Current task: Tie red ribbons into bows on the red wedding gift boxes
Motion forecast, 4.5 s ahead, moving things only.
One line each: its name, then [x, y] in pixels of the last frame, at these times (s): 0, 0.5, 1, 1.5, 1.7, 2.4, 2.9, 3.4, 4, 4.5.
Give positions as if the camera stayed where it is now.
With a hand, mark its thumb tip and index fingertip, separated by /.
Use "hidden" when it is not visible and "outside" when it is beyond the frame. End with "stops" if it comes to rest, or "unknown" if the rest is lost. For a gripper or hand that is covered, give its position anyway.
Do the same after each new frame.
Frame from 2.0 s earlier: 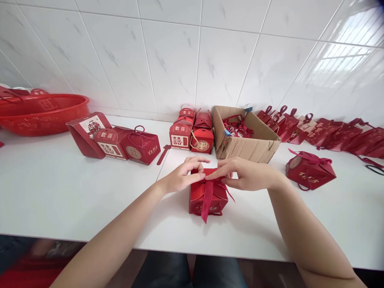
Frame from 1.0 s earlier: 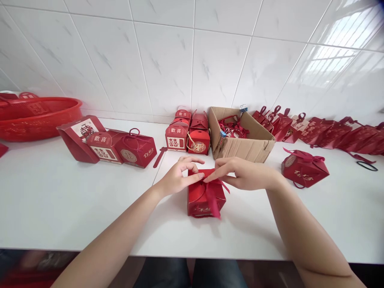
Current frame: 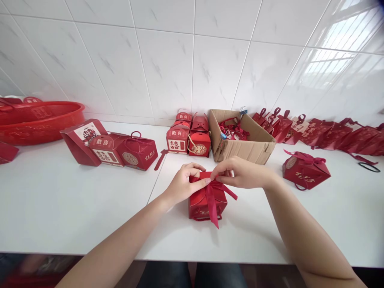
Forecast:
left hand: [211, 179]/[193, 186] [207, 175]/[194, 184] [207, 173]/[195, 183] [207, 174]/[195, 181] [211, 177]/[207, 181] [213, 182]/[201, 187] [201, 170]/[191, 180] stops
right hand: [220, 180]/[212, 185] [222, 179]/[208, 184] [224, 185]/[201, 190] unknown

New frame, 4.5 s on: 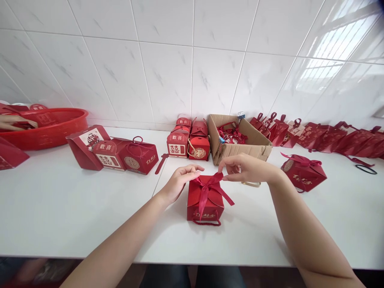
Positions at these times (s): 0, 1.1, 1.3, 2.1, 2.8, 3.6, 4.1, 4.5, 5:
red gift box with ribbon bow: [205, 201] [206, 201] [205, 202] [197, 204] stops
left hand: [201, 172]/[190, 181] [202, 173]/[193, 182] [197, 165]/[200, 175] [205, 178]/[188, 180] [206, 182]/[200, 185] [206, 188]/[196, 186] [204, 172]/[197, 182] [193, 161]/[191, 179] [194, 162]/[195, 178]
right hand: [223, 178]/[220, 175] [211, 180]/[227, 178] [197, 179]/[217, 176] [205, 175]/[224, 173] [207, 174]/[227, 172] [208, 177]/[226, 174] [208, 169]/[222, 172] [202, 175]/[204, 176] [196, 187]/[199, 186]

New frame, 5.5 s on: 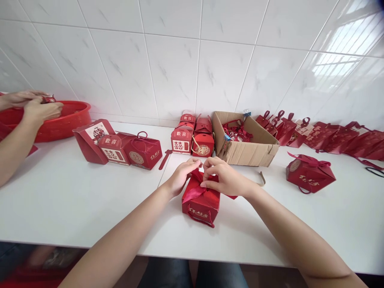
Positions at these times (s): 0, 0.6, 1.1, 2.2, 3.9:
red gift box with ribbon bow: [201, 200] [203, 198] [210, 179] [211, 178] [307, 177]
left hand: [200, 161]/[203, 167] [194, 155]/[191, 166] [202, 162]/[192, 172] [203, 169]/[199, 173] [212, 181]/[211, 184]
right hand: [201, 185]/[205, 186] [210, 160]/[208, 166] [207, 167]/[209, 159] [212, 165]/[211, 157] [299, 174]/[317, 165]

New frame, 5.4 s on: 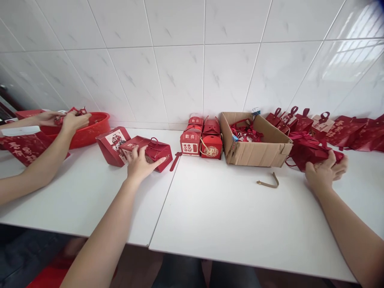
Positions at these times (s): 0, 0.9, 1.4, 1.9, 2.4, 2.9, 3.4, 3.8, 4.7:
red gift box with cord handle and gold emblem: [157, 155] [164, 159] [233, 184] [233, 184] [232, 185] [217, 157] [214, 159] stops
red gift box with double-happiness label: [132, 150] [132, 150] [151, 151] [152, 150] [186, 163] [189, 160] stops
red strap with flower-shaped end: [175, 162] [175, 162] [175, 162] [175, 162] [174, 161] [174, 161] [173, 161] [170, 162] [216, 115]
left hand: [164, 158]/[147, 146] [163, 166]/[154, 149] [172, 156]/[161, 142] [161, 154]/[143, 142] [193, 172]/[179, 154] [188, 172]/[180, 152] [171, 166]/[169, 165] [165, 167]/[162, 168] [212, 120]/[201, 141]
right hand: [304, 166]/[327, 150] [301, 165]/[324, 153] [301, 165]/[325, 153] [301, 164]/[323, 153] [254, 195]/[266, 204] [216, 192]/[212, 174] [217, 189]/[210, 181] [216, 189]/[210, 181] [245, 101]/[220, 120]

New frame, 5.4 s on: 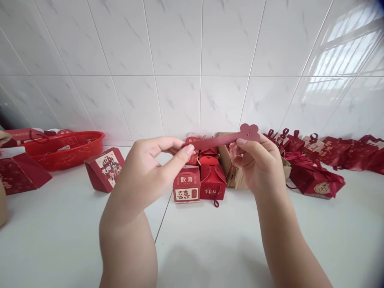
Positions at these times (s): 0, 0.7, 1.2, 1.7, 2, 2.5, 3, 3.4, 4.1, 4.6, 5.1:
red strap with flower-shaped end: [222, 139] [203, 151] [206, 184] [214, 206] stops
open cardboard box: [246, 164] [246, 164] [250, 159] [256, 156] [258, 156] [264, 159] [265, 159] [260, 159] [256, 158] [257, 158] [266, 159]
bunch of red ribbons: [246, 156] [246, 156] [246, 156] [246, 156] [246, 156] [246, 156] [246, 156] [255, 162] [250, 167] [255, 167] [278, 175]
left hand: [193, 149]/[192, 162] [182, 154]/[186, 165] [199, 179]/[196, 183] [236, 165]/[237, 153] [238, 165]/[236, 157] [237, 163]/[239, 143] [235, 164]/[242, 146] [293, 150]/[283, 120] [264, 193]/[261, 176] [268, 188]/[263, 181] [289, 227]/[272, 233]
right hand: [237, 142]/[240, 147] [256, 137]/[257, 126] [253, 181]/[254, 183] [261, 195]/[250, 189] [262, 202]/[251, 198] [256, 218]/[241, 195] [258, 217]/[242, 199] [256, 218]/[241, 198] [260, 215]/[250, 210] [261, 215]/[251, 211] [271, 219]/[258, 215]

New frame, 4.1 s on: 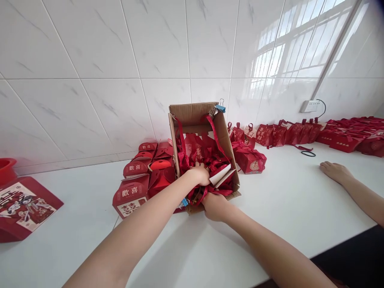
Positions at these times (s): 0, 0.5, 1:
left hand: [211, 186]/[210, 171] [213, 181]/[211, 175] [209, 215]/[198, 226]

